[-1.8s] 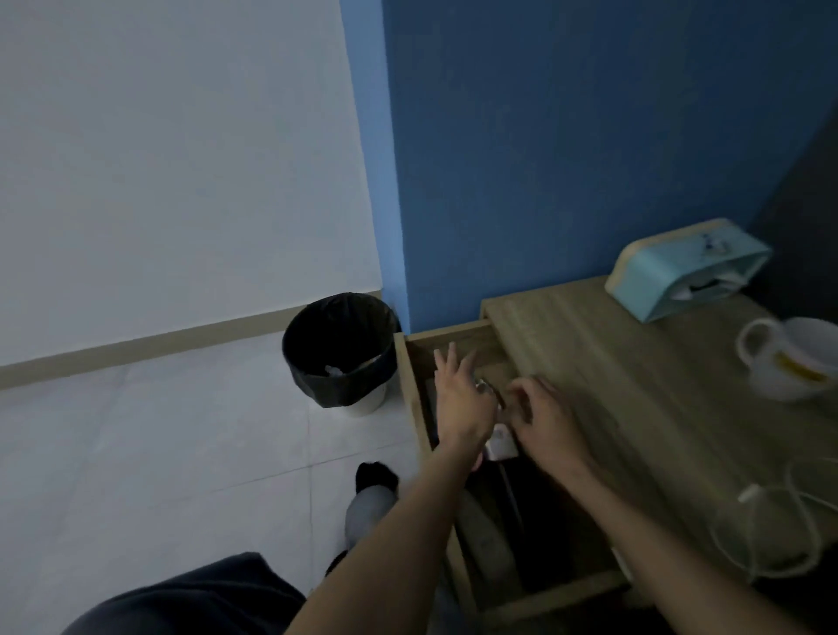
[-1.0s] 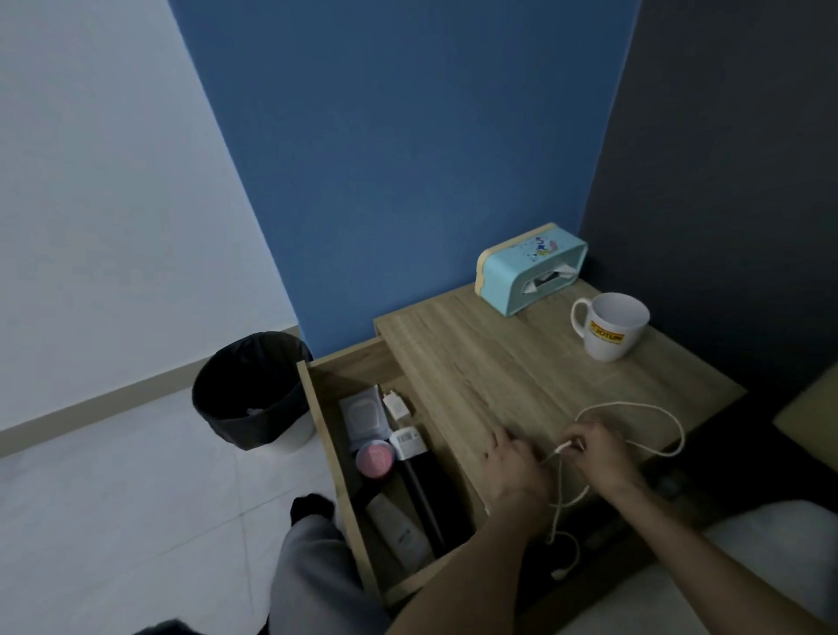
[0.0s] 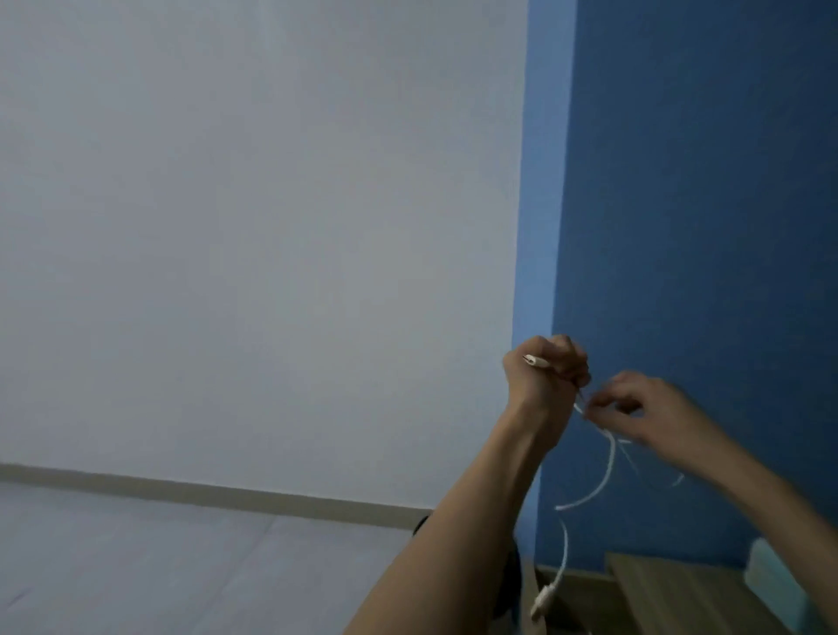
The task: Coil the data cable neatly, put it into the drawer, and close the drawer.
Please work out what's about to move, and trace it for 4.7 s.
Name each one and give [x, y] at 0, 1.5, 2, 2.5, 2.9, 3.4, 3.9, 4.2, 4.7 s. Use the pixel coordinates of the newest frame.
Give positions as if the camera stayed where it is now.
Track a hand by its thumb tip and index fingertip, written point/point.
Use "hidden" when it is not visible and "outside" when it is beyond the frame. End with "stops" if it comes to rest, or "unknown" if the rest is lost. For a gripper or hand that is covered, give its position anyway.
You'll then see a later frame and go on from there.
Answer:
white data cable: [600, 458] hidden hidden [360, 247] [394, 236] [415, 174] [445, 189] [433, 231] [446, 248]

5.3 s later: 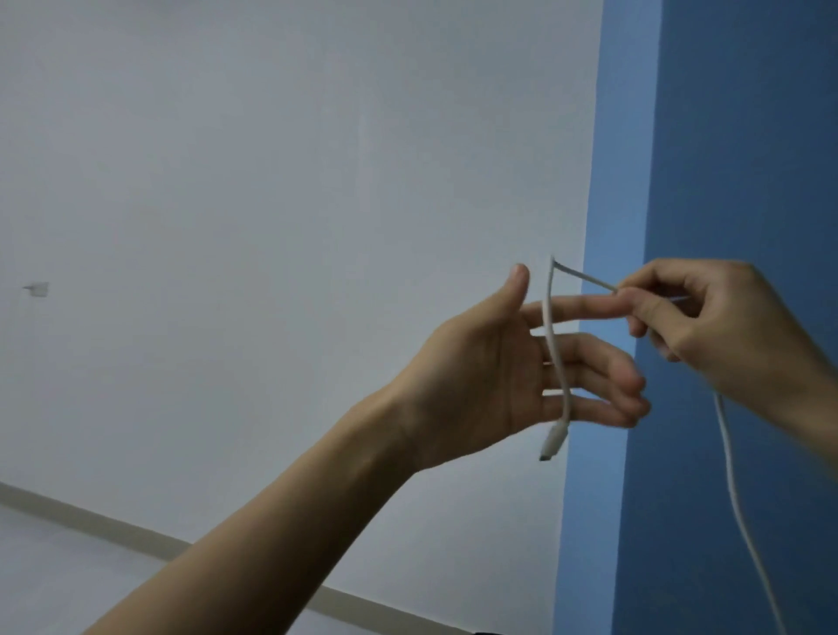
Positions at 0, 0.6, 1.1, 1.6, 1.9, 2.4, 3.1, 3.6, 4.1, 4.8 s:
white data cable: [589, 314] [627, 375] [639, 368] [562, 384] [549, 388] [590, 375] [595, 352] [601, 413] [538, 363] [561, 390]
left hand: [527, 261]/[638, 326] [702, 454]/[790, 448] [637, 490]/[786, 482] [630, 359]/[698, 349] [631, 317]/[694, 281] [631, 302]/[664, 382] [628, 371]/[623, 369] [648, 456]/[771, 434] [565, 378]/[673, 314] [616, 331]/[653, 407]
right hand: [620, 290]/[612, 314] [649, 234]/[634, 257] [619, 272]/[610, 300] [549, 399]/[540, 439] [538, 415]/[529, 464] [586, 392]/[585, 404] [604, 296]/[605, 303] [585, 293]/[604, 322] [551, 393]/[540, 426] [621, 443]/[612, 458]

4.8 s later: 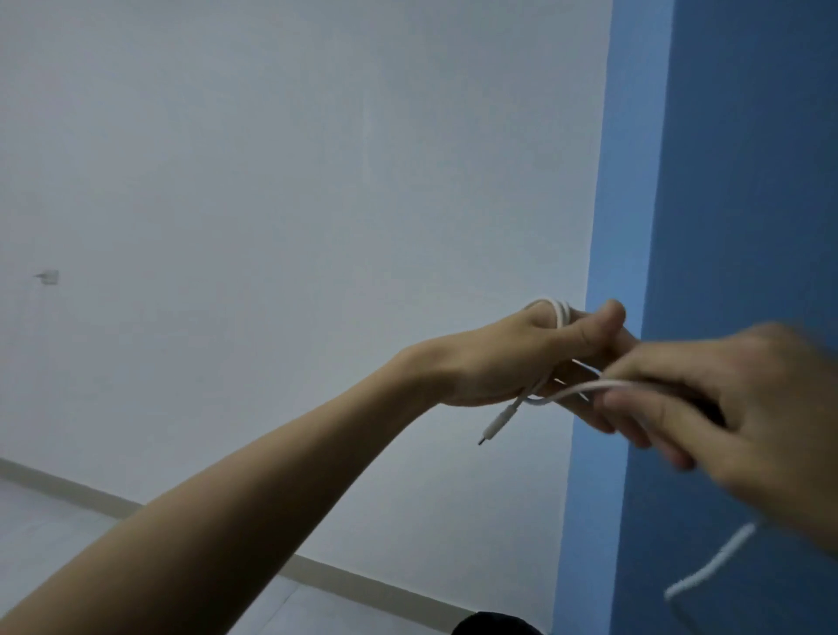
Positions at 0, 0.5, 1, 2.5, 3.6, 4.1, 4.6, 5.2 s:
white data cable: [557, 367] [593, 361] [571, 344] [599, 434] [555, 435] [629, 465] [569, 391] [599, 411]
left hand: [614, 309]/[651, 385] [659, 404]/[731, 423] [638, 368]/[725, 317] [679, 424]/[737, 482] [606, 423]/[649, 483] [682, 498]/[773, 504] [603, 400]/[681, 340] [655, 394]/[682, 449]
right hand: [612, 416]/[605, 433] [615, 253]/[606, 282] [524, 363]/[523, 399] [603, 322]/[605, 362] [619, 399]/[621, 428] [595, 356]/[596, 379] [555, 451]/[536, 494] [694, 453]/[697, 490]

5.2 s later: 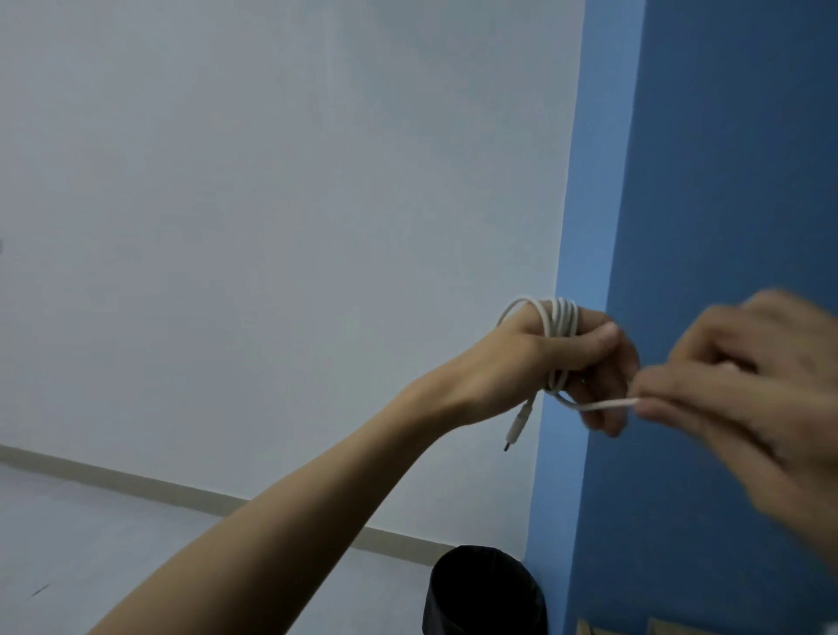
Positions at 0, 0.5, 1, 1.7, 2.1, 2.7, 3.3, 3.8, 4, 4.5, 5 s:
white data cable: [557, 351] [631, 345] [615, 341] [631, 334] [617, 337] [644, 303] [639, 340] [645, 354] [625, 348] [618, 369] [622, 359]
left hand: [610, 332]/[633, 383] [725, 381]/[647, 393] [620, 222]/[593, 367] [646, 257]/[608, 313] [602, 257]/[594, 329] [609, 227]/[612, 312] [605, 256]/[603, 335] [619, 252]/[592, 347] [607, 241]/[589, 340] [627, 269]/[579, 345] [637, 259]/[611, 358]

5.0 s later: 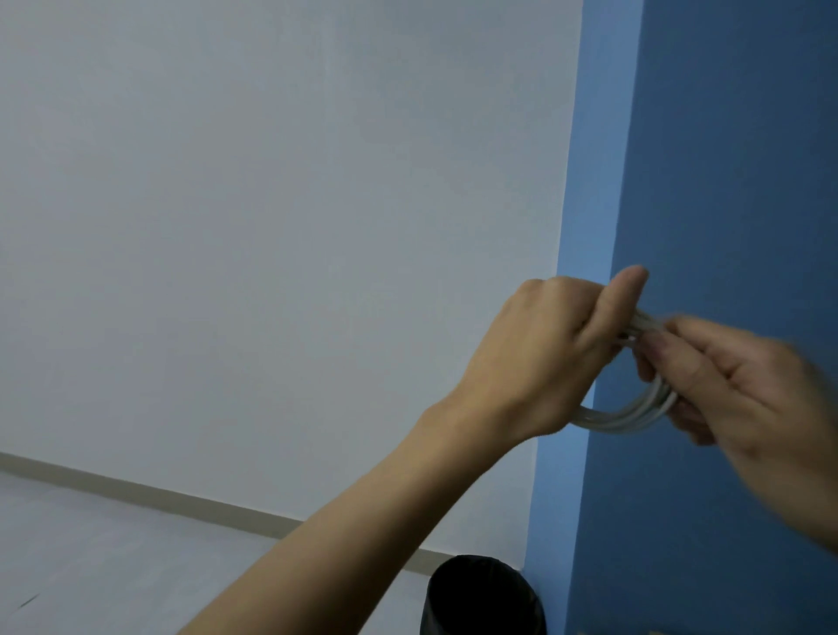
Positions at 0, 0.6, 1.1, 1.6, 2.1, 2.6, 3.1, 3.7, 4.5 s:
white data cable: [622, 373] [605, 360] [595, 368] [608, 359] [630, 343] [617, 335] [639, 331] [695, 359] outside
left hand: [636, 268]/[610, 371] [582, 350]/[603, 331] [541, 345]/[583, 326] [554, 350]/[582, 320] [591, 339]/[606, 336] [610, 296]/[587, 313] [629, 291]/[597, 319] [679, 303]/[740, 307] [687, 604]/[721, 604]
right hand: [660, 329]/[637, 381] [635, 334]/[650, 388] [622, 339]/[636, 393] [640, 330]/[630, 376] [663, 317]/[666, 370] [641, 298]/[632, 357] [672, 315]/[644, 337] [729, 340]/[732, 314] outside/[709, 627]

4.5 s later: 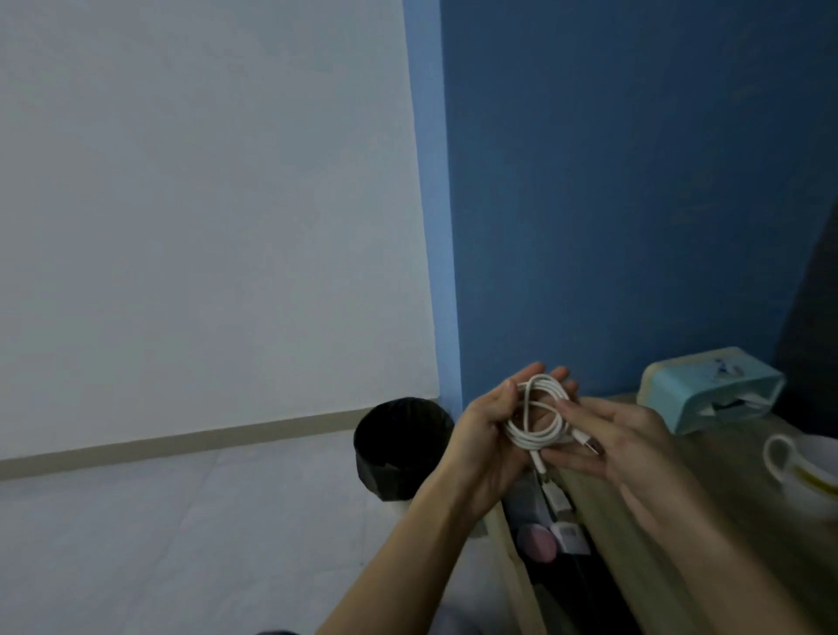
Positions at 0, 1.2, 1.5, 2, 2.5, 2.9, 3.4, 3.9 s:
white data cable: [540, 414] [525, 469] [519, 474] [514, 475] [529, 449] [529, 449] hidden hidden
left hand: [519, 389]/[547, 378] [517, 520]/[500, 487] [520, 522]/[496, 487] [521, 521]/[491, 489] [514, 509]/[497, 490] [539, 476]/[518, 489] unknown
right hand: [553, 403]/[537, 401] [538, 502]/[540, 502] [531, 507]/[531, 509] [533, 511]/[528, 515] [590, 479]/[595, 482] [580, 472]/[588, 480] unknown

